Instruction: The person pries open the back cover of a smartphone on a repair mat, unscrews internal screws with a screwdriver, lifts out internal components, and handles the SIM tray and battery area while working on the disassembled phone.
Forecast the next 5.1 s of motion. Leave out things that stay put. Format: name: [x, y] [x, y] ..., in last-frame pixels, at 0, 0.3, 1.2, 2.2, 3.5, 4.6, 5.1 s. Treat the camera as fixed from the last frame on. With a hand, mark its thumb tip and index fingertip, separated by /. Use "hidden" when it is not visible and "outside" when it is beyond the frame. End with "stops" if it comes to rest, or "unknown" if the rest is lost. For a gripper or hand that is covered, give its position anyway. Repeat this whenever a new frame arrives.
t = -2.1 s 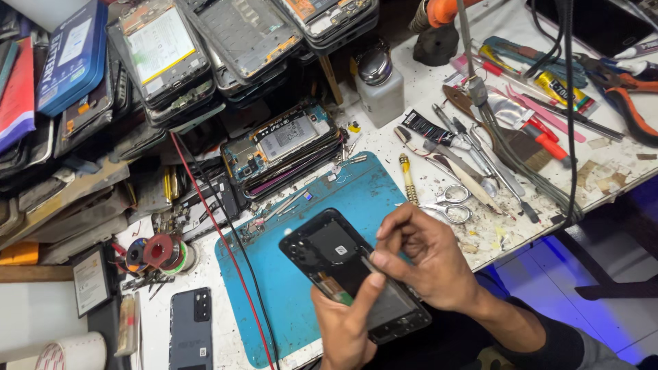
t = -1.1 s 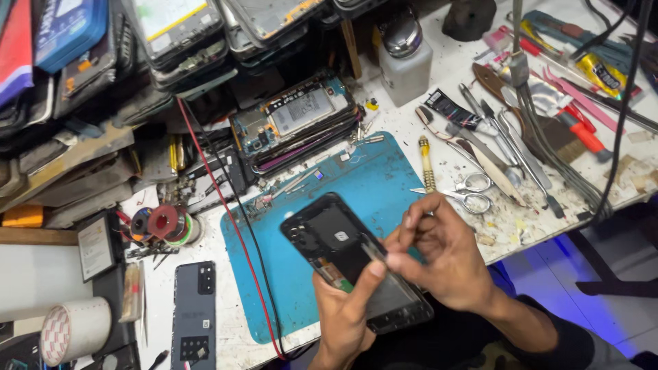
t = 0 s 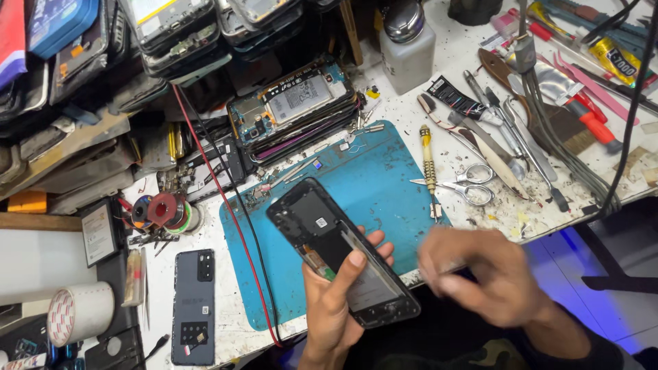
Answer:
black smartphone without back cover: [342, 253] [337, 260] [363, 267] [384, 252] [388, 290] [386, 277] [401, 282]
left hand: [362, 254]/[362, 232] [364, 260]/[356, 237] [391, 269]/[373, 243] [413, 258]/[404, 233] [424, 297]/[416, 256] [425, 286]/[416, 254] [418, 306]/[423, 280]
right hand: [437, 283]/[437, 279] [409, 271]/[405, 237] [397, 255]/[405, 207] [413, 231]/[431, 193] [429, 278]/[436, 203] [418, 246]/[437, 186] [476, 191]/[470, 177]

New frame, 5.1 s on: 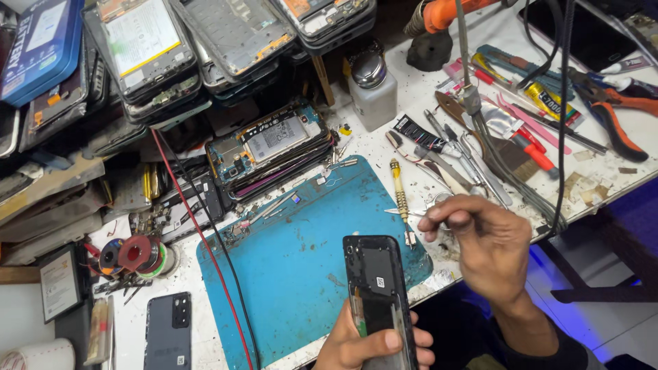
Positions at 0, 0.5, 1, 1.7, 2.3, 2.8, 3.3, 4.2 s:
black smartphone without back cover: [380, 311] [387, 316] [391, 329] [399, 316] [392, 316] [387, 310] [390, 311] [357, 304]
left hand: [398, 335]/[401, 307] [415, 327]/[410, 293] [419, 330]/[407, 287] [423, 335]/[430, 315] [415, 340]/[423, 316] [408, 331]/[414, 304] [411, 329]/[417, 304] [395, 292]/[413, 271]
right hand: [441, 219]/[435, 206] [407, 247]/[423, 191] [416, 264]/[424, 205] [439, 226]/[440, 205] [435, 264]/[413, 251] [433, 282]/[418, 255] [413, 222]/[405, 225] [454, 211]/[476, 187]

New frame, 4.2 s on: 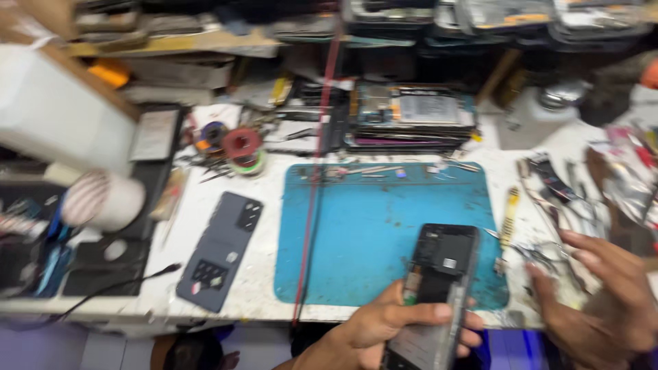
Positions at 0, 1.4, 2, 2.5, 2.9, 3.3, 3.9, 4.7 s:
black smartphone without back cover: [432, 302] [431, 244] [439, 249] [404, 255] [420, 253] stops
black SIM tray with cards: [203, 280] [203, 280] [217, 282] [251, 283] [410, 270] [435, 287] [444, 283] [440, 256]
left hand: [448, 310]/[467, 300] [226, 293]/[219, 275] [221, 290]/[219, 273] [245, 287]/[239, 276] [390, 277]/[388, 259] [421, 294]/[418, 275] [424, 285]/[417, 264] [421, 261]/[419, 243]
right hand: [533, 269]/[581, 259] [445, 262]/[462, 200] [458, 276]/[464, 211] [431, 295]/[431, 225] [419, 287]/[425, 260] [446, 292]/[448, 277] [455, 290]/[467, 278] [446, 263]/[455, 249]

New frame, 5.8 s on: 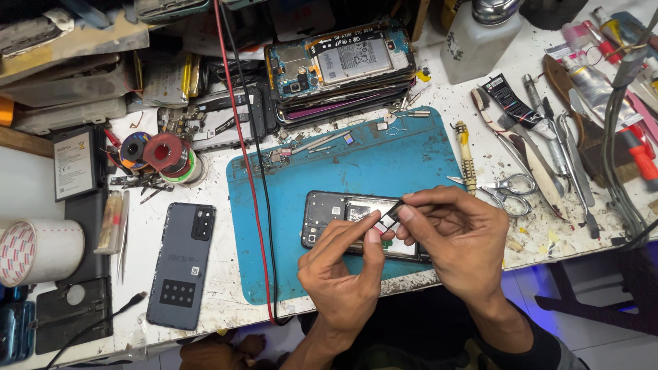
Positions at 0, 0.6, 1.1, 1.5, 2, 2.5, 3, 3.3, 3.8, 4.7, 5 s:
black smartphone without back cover: [368, 226] [368, 226] [368, 228] [369, 228] [371, 207] [361, 204] [282, 226] [314, 247] [305, 282] [291, 288] [294, 286]
black SIM tray with cards: [390, 219] [436, 207] [441, 213] [447, 216] [471, 207] [471, 203] [480, 200] [464, 220] [399, 286] [384, 287] [381, 285]
left hand: [376, 230]/[375, 209] [336, 276]/[327, 204] [341, 268]/[333, 187] [376, 272]/[372, 198] [366, 232]/[359, 190] [333, 208]/[346, 185] [285, 226]/[294, 215] [319, 256]/[322, 242] [338, 296]/[318, 274] [335, 297]/[310, 278] [336, 292]/[310, 272]
right hand: [406, 213]/[408, 198] [454, 197]/[458, 184] [460, 205]/[464, 194] [468, 208]/[472, 201] [493, 204]/[496, 198] [493, 201]/[497, 195] [501, 196]/[503, 196] [485, 214]/[485, 210] [418, 272]/[416, 260] [401, 283]/[402, 268] [398, 281]/[399, 265]

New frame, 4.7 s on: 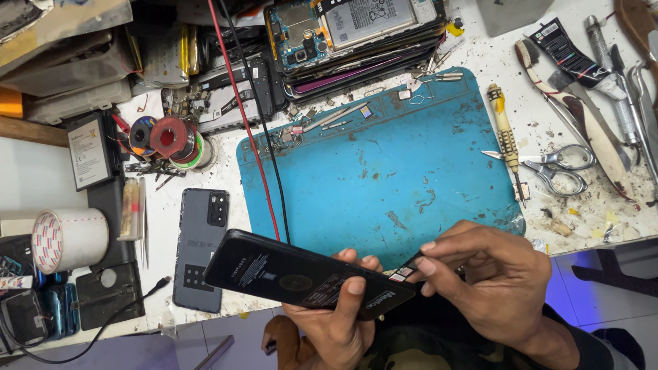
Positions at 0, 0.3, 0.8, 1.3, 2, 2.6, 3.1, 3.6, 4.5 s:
black smartphone without back cover: [308, 274] [310, 273] [308, 268] [309, 261] [307, 257] [309, 256] [308, 259] [309, 256] [310, 261]
black SIM tray with cards: [409, 267] [406, 265] [403, 260] [403, 256] [400, 256] [401, 255] [400, 261] [401, 258] [408, 268]
left hand: [357, 276]/[331, 256] [358, 271]/[331, 250] [356, 266]/[331, 246] [356, 260]/[330, 239] [354, 259]/[326, 235] [366, 265]/[329, 235] [364, 269]/[325, 237] [367, 268]/[328, 234] [374, 273]/[345, 253]
right hand: [428, 263]/[429, 247] [425, 261]/[425, 244] [421, 258]/[420, 242] [423, 254]/[421, 239] [420, 251]/[419, 240] [419, 251]/[417, 238] [422, 258]/[421, 244] [421, 254]/[419, 242] [427, 263]/[430, 250]

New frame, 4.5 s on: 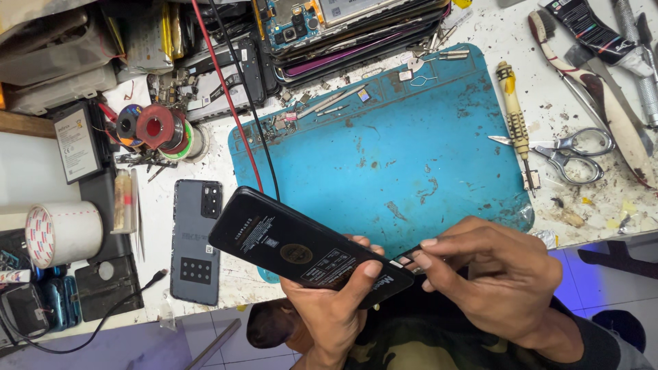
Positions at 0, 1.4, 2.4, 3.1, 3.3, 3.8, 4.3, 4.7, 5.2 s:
black smartphone without back cover: [308, 251] [306, 254] [296, 254] [289, 342] [289, 340] [280, 342] [281, 346] [290, 348] [294, 349]
black SIM tray with cards: [409, 257] [400, 254] [414, 208] [408, 204] stops
left hand: [375, 262]/[345, 242] [369, 261]/[335, 241] [344, 272]/[299, 236] [292, 344]/[293, 335] [291, 344]/[291, 336] [285, 347]/[285, 346] [287, 351]/[288, 350] [292, 353]/[296, 352] [297, 354]/[302, 352]
right hand: [430, 252]/[433, 238] [416, 249]/[414, 235] [432, 203]/[433, 185] [433, 202]/[428, 182] [431, 200]/[428, 178] [434, 203]/[433, 183] [445, 250]/[433, 222] [415, 345]/[398, 314] [392, 348]/[382, 338]

